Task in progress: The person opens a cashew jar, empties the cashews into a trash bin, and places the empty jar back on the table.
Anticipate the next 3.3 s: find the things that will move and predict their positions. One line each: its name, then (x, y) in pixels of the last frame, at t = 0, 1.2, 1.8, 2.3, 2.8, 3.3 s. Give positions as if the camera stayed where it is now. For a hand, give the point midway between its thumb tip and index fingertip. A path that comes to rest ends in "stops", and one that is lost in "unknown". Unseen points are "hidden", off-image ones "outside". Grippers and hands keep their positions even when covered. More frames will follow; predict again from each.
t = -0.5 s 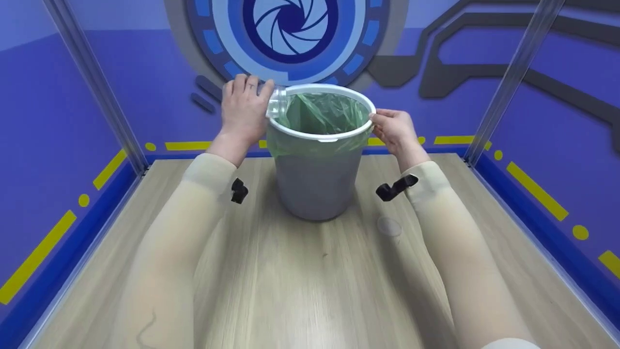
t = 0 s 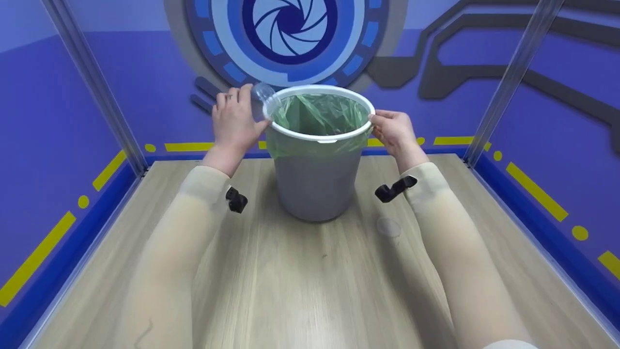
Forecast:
clear plastic jar: (264, 102) (271, 169) (305, 211) (323, 241) (331, 263) (328, 264)
left hand: (266, 108) (277, 164) (313, 211) (332, 242) (339, 263) (337, 263)

